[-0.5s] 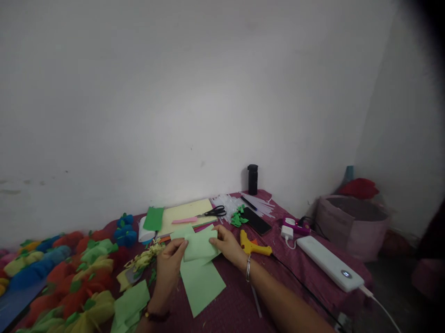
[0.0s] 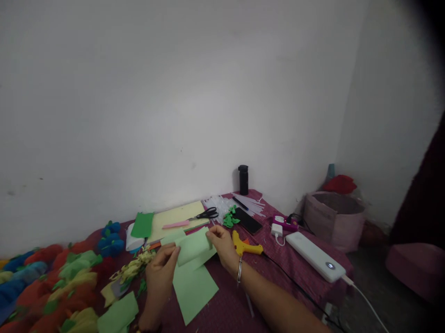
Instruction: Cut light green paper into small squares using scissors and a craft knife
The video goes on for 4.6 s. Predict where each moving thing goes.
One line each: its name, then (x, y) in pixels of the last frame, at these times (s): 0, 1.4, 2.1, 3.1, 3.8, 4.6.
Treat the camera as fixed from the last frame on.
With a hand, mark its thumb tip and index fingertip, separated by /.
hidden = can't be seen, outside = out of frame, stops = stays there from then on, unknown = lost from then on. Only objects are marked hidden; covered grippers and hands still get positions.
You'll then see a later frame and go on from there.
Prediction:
light green paper piece: (193, 247) (194, 248) (195, 246) (187, 262) (181, 259) hidden
left hand: (179, 249)/(178, 252) (178, 249)/(177, 258) (180, 248)/(170, 238) (183, 250)/(183, 257) (179, 248)/(181, 249) unknown
right hand: (207, 233)/(209, 236) (209, 233)/(213, 238) (208, 233)/(211, 228) (194, 250)/(201, 252) (198, 245)/(196, 249) (219, 263)/(218, 248)

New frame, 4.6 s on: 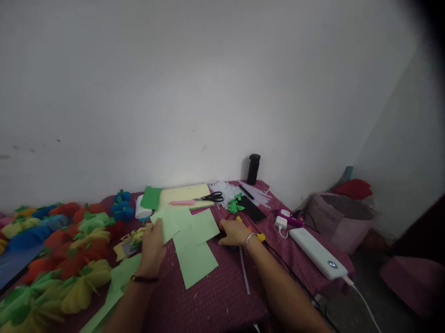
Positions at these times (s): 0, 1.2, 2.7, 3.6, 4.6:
light green paper piece: hidden (158, 226) (170, 219) (179, 224) (184, 229)
blue and black craft knife: (222, 232) (196, 237) (206, 223) stops
right hand: (220, 242)/(221, 229) (200, 247)/(195, 232) (209, 233)/(206, 219) stops

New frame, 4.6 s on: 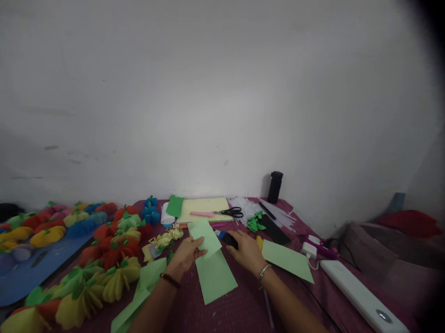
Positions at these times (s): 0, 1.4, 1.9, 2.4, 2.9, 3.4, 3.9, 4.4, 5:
light green paper piece: (206, 240) (159, 246) (202, 247) (217, 243) (217, 249) (214, 247) (207, 238) (207, 238) (211, 242)
blue and black craft knife: (227, 239) (228, 244) (227, 245) (248, 257) stops
left hand: (206, 238)/(206, 237) (159, 239)/(155, 241) (199, 245)/(194, 248) unknown
right hand: (229, 247)/(227, 234) (235, 251)/(236, 245) (231, 241)/(231, 238) (222, 243)/(217, 244) (221, 242)/(214, 245) (222, 240)/(216, 245) (215, 251)/(214, 233) (215, 250)/(214, 234) (218, 247)/(216, 246)

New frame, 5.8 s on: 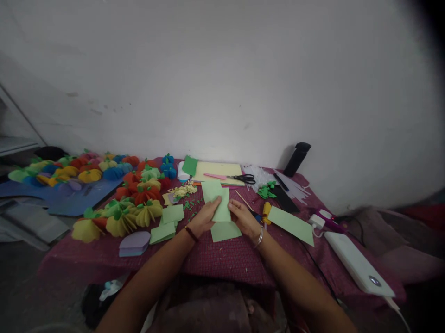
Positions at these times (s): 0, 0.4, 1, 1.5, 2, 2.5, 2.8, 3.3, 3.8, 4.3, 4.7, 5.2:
light green paper piece: (221, 205) (218, 204) (223, 198) (223, 195) (224, 197) (239, 189) (223, 203) (226, 206) (231, 202) (229, 202) (230, 205) (231, 209)
left hand: (222, 197)/(225, 203) (224, 201)/(226, 202) (218, 206)/(218, 200) (216, 195)/(216, 198) (216, 195)/(216, 198) (223, 202)/(219, 208) (223, 201)/(224, 199) (221, 202)/(220, 200) (224, 201)/(220, 205) (222, 203)/(217, 205) (220, 204)/(220, 203) (224, 208)/(225, 208)
right hand: (227, 206)/(226, 207) (227, 204)/(228, 207) (233, 203)/(233, 207) (235, 198)/(236, 203) (235, 197)/(237, 203) (248, 191)/(248, 197) (229, 203)/(230, 205) (232, 205)/(231, 205) (241, 202)/(236, 201) (239, 204)/(233, 202) (234, 210)/(230, 199) (227, 215)/(227, 211)

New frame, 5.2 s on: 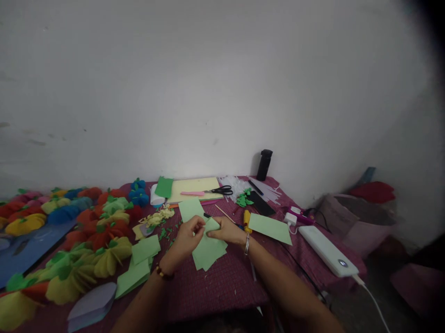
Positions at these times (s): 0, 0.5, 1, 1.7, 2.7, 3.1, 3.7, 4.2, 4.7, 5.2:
light green paper piece: (211, 228) (210, 224) (206, 225) (211, 242) (202, 235) (190, 222) (225, 210) (227, 212) (229, 211) (233, 211)
left hand: (203, 229)/(204, 229) (210, 227)/(206, 236) (201, 220)/(199, 231) (217, 236)/(209, 246) (203, 224)/(199, 232) (186, 213)/(182, 220) (211, 253)/(215, 230) (205, 247)/(209, 239) (207, 242)/(211, 239) (210, 241)/(213, 225)
right hand: (208, 236)/(207, 231) (205, 234)/(205, 232) (215, 219)/(213, 219) (214, 215)/(218, 220) (203, 229)/(210, 236) (216, 214)/(215, 222) (230, 210)/(228, 207) (230, 211)/(228, 203) (218, 218)/(215, 213) (217, 217)/(214, 211)

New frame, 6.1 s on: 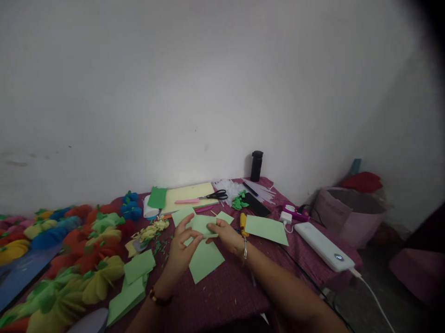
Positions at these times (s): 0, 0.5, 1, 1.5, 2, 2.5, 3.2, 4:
light green paper piece: (204, 226) (198, 232) (200, 231) (200, 233) (202, 232) (205, 239) (199, 240) (199, 238)
left hand: (199, 235)/(202, 240) (191, 230)/(191, 236) (192, 231)/(186, 227) (193, 232)/(187, 225) (194, 232)/(190, 225) (205, 241)/(203, 247) (200, 234)/(195, 245) (200, 233)/(194, 245)
right hand: (206, 226)/(201, 227) (210, 222)/(208, 224) (208, 225)/(211, 227) (209, 224)/(212, 227) (209, 224)/(213, 226) (206, 234)/(206, 228) (198, 243)/(198, 242) (209, 221)/(209, 228)

